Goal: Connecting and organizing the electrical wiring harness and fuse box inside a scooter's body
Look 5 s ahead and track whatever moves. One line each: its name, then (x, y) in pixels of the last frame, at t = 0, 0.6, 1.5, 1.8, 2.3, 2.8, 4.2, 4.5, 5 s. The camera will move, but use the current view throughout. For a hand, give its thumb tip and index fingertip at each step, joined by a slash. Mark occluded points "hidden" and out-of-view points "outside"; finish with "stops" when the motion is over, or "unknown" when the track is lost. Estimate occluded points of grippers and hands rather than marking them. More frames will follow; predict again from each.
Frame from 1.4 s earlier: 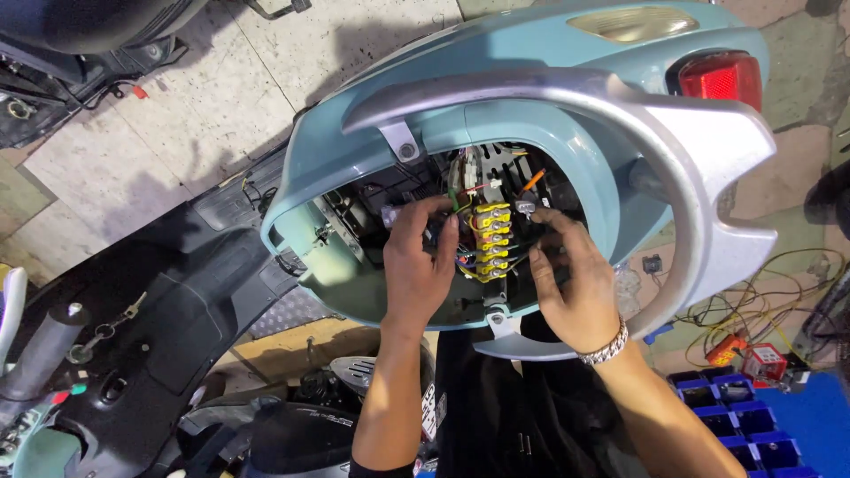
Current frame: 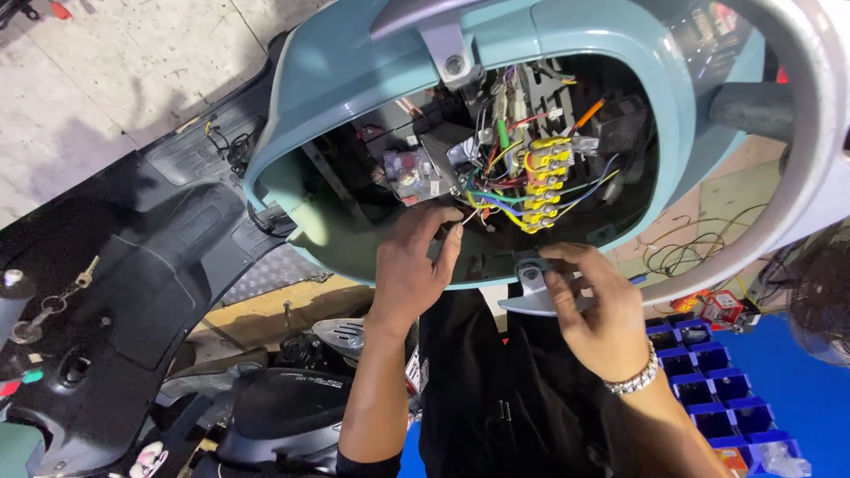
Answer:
thin metal screwdriver: (466, 220) (431, 208) (410, 197) hidden hidden hidden hidden hidden hidden
small white wire connector: hidden hidden hidden hidden (465, 115) (480, 111) (476, 110) (484, 116) (470, 100)
left hand: (459, 224)/(459, 209) (411, 216)/(418, 206) (396, 211)/(398, 199) (465, 121)/(473, 90) (459, 110)/(470, 99) (483, 112)/(484, 104) (471, 122)/(468, 110) (475, 126)/(470, 110) (469, 109)/(458, 95)
right hand: (552, 272)/(545, 255) (483, 253)/(501, 207) (470, 244)/(480, 222) (470, 272)/(488, 229) (576, 134)/(561, 106) (544, 91)/(524, 92) (497, 92)/(552, 93) (498, 102)/(559, 93) (481, 93)/(520, 98)

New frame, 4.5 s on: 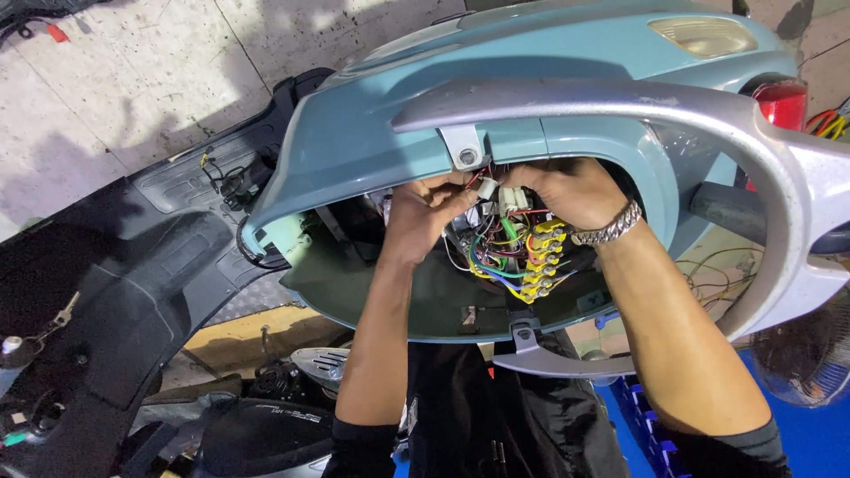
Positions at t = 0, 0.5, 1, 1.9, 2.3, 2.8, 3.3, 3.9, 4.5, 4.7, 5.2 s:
small white wire connector: (486, 189) (476, 178) (471, 180) (479, 184) (484, 189) (471, 181) (471, 182) (452, 176) (465, 183) (476, 188) hidden
left hand: (477, 198)/(473, 181) (474, 187)/(465, 173) (475, 195)/(466, 180) (492, 195)/(477, 176) (488, 203)/(479, 177) (468, 177)/(466, 173) (481, 194)/(469, 184) (434, 173)/(446, 189) (463, 172)/(469, 166) (461, 182)/(467, 170) (350, 414)/(344, 389)
right hand: (502, 183)/(554, 171) (488, 179)/(520, 176) (501, 184)/(522, 186) (505, 196)/(522, 189) (493, 185)/(507, 188) (497, 183)/(497, 187) (495, 181)/(496, 185) (511, 186)/(513, 196) (510, 192)/(503, 168) (533, 219)/(532, 170) (438, 477)/(411, 430)

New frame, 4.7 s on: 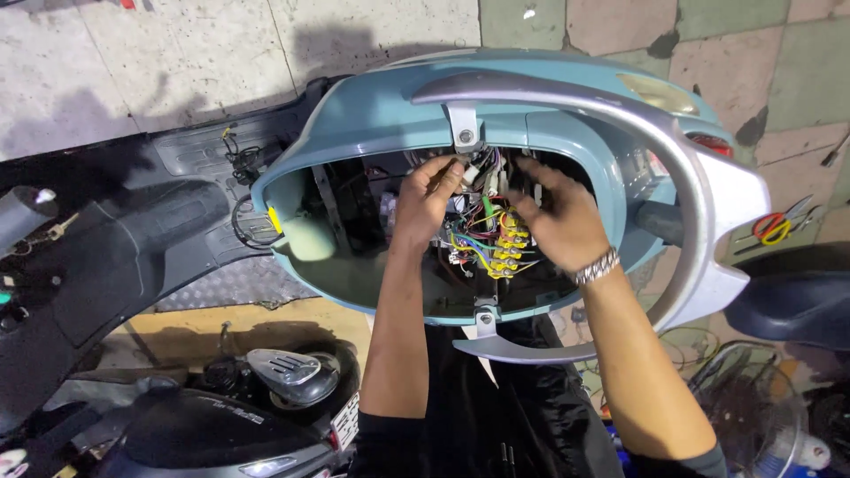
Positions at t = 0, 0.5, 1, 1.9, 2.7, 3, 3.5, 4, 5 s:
left hand: (458, 162)/(464, 159) (328, 319)/(327, 300) (21, 470)/(24, 455) outside outside outside outside outside outside
right hand: (511, 196)/(517, 163) (397, 364)/(384, 315) outside/(6, 471) outside outside outside outside outside outside

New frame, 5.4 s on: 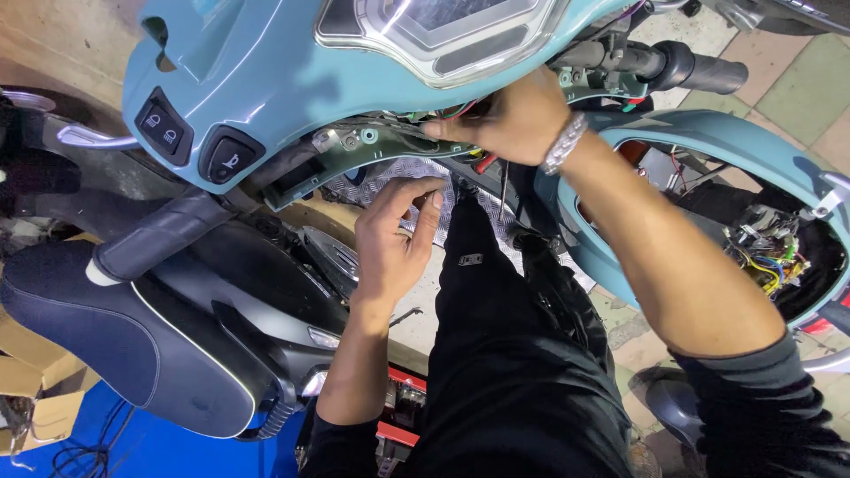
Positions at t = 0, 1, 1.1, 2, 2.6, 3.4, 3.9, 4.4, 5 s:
thin metal screwdriver: hidden hidden hidden hidden hidden hidden (488, 251) (498, 153) (448, 182)
left hand: (437, 198)/(445, 183) (447, 198)/(452, 184) (448, 197)/(454, 185) (478, 204)/(483, 194) (513, 238)/(515, 226) (473, 290)/(472, 278) (487, 261)/(487, 246) (500, 187)/(497, 158) (510, 237)/(497, 212)
right hand: (425, 132)/(450, 94) (448, 128)/(460, 120) (448, 128)/(460, 120) (607, 142)/(622, 100) (538, 178)/(525, 160) (466, 179)/(477, 119) (479, 173)/(481, 126) (532, 158)/(511, 150) (456, 128)/(472, 105)

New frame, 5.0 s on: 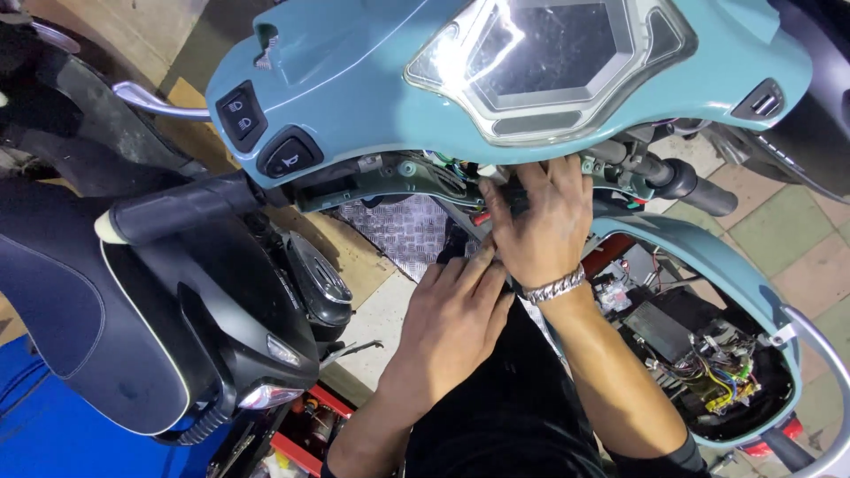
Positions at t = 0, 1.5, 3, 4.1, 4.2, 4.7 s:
thin metal screwdriver: (469, 227) (481, 218) (485, 274) hidden hidden hidden
thin green and black wire lead: (460, 183) (466, 184) (486, 206) (475, 208) (475, 208) (476, 198)
left hand: (514, 293)/(507, 267) (482, 224)/(472, 192) (491, 225)/(487, 216) (470, 228)/(463, 214) (469, 227)/(462, 213) (478, 222)/(468, 209)
right hand: (487, 181)/(507, 166) (483, 181)/(503, 165) (506, 224)/(511, 209) (495, 234)/(507, 207) (496, 232)/(503, 214) (495, 232)/(502, 215)

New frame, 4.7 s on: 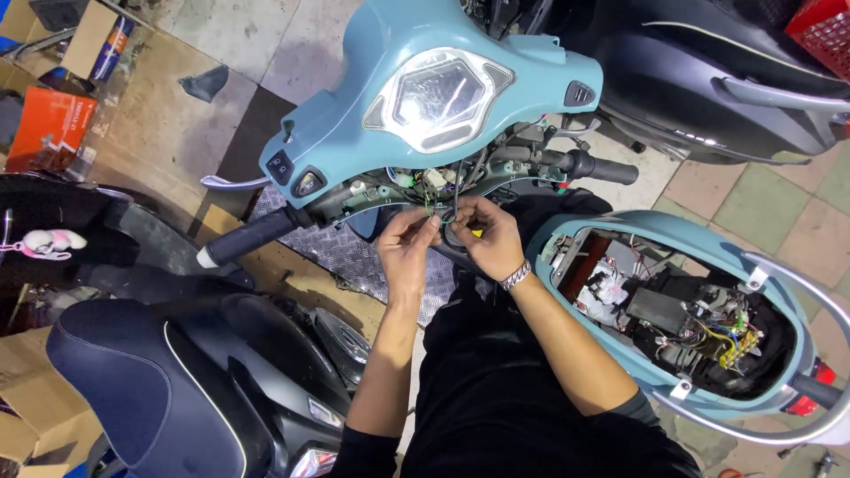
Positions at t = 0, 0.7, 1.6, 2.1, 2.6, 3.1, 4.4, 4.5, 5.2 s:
left hand: (437, 218)/(428, 210) (438, 221)/(429, 217) (682, 345)/(673, 342) (764, 401)/(759, 398) (758, 339)/(752, 334) (727, 315)/(722, 309) (734, 327)/(732, 320) (733, 329)/(727, 322) (734, 333)/(729, 331)
right hand: (455, 226)/(455, 212) (453, 230)/(454, 214) (680, 385)/(678, 372) (743, 406)/(739, 395) (810, 387)/(809, 381) (803, 357)/(787, 340) (727, 343)/(721, 342) stops

